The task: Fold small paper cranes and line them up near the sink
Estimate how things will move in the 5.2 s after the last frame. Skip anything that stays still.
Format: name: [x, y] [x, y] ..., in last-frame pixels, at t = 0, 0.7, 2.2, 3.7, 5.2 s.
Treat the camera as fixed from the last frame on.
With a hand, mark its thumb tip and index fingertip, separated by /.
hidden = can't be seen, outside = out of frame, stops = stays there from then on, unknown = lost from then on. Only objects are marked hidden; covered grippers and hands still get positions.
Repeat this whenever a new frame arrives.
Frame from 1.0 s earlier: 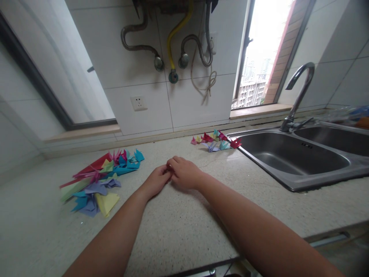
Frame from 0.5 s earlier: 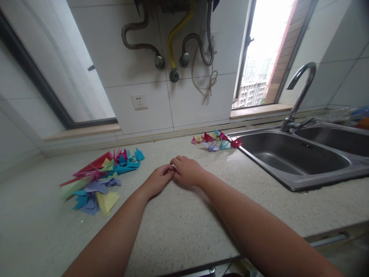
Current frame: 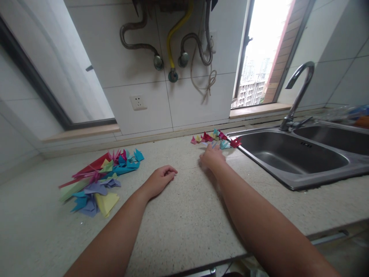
left hand: [175, 174]/[177, 175] [176, 174]/[177, 175] [176, 174]/[178, 175] [176, 176]/[179, 177] [138, 168]/[139, 166]
right hand: [203, 155]/[210, 148] [207, 151]/[211, 147] [189, 157]/[190, 150] [177, 178]/[176, 174] [177, 179]/[174, 174]

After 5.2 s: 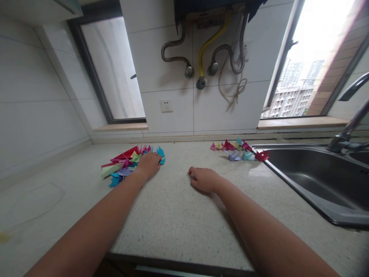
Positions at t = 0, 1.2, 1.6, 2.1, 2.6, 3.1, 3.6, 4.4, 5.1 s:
small teal paper crane: [159, 160] [189, 160] [189, 161] [188, 162] [186, 162] stops
left hand: [160, 164]/[161, 162] [188, 167]/[190, 164] [187, 162]/[185, 153] [184, 161]/[185, 158] [184, 160]/[184, 159] [183, 159]/[182, 158] [180, 156]/[180, 154] stops
right hand: [194, 180]/[191, 175] [192, 162]/[191, 160] [193, 163]/[190, 159] [192, 165]/[188, 160] [192, 163]/[189, 160] [193, 165]/[190, 163] stops

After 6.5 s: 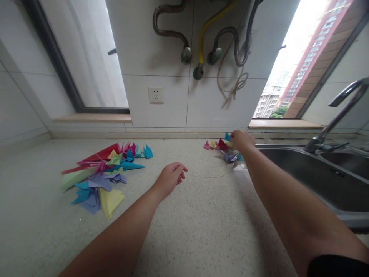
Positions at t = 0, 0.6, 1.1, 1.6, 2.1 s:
left hand: [184, 167]/[187, 171] [184, 167]/[187, 173] [184, 168]/[188, 172] [187, 172]/[191, 173] [186, 178]/[191, 177]
right hand: [232, 139]/[231, 138] [230, 140]/[230, 140] [202, 152]/[201, 154] [178, 172]/[177, 168] [178, 175]/[176, 166]

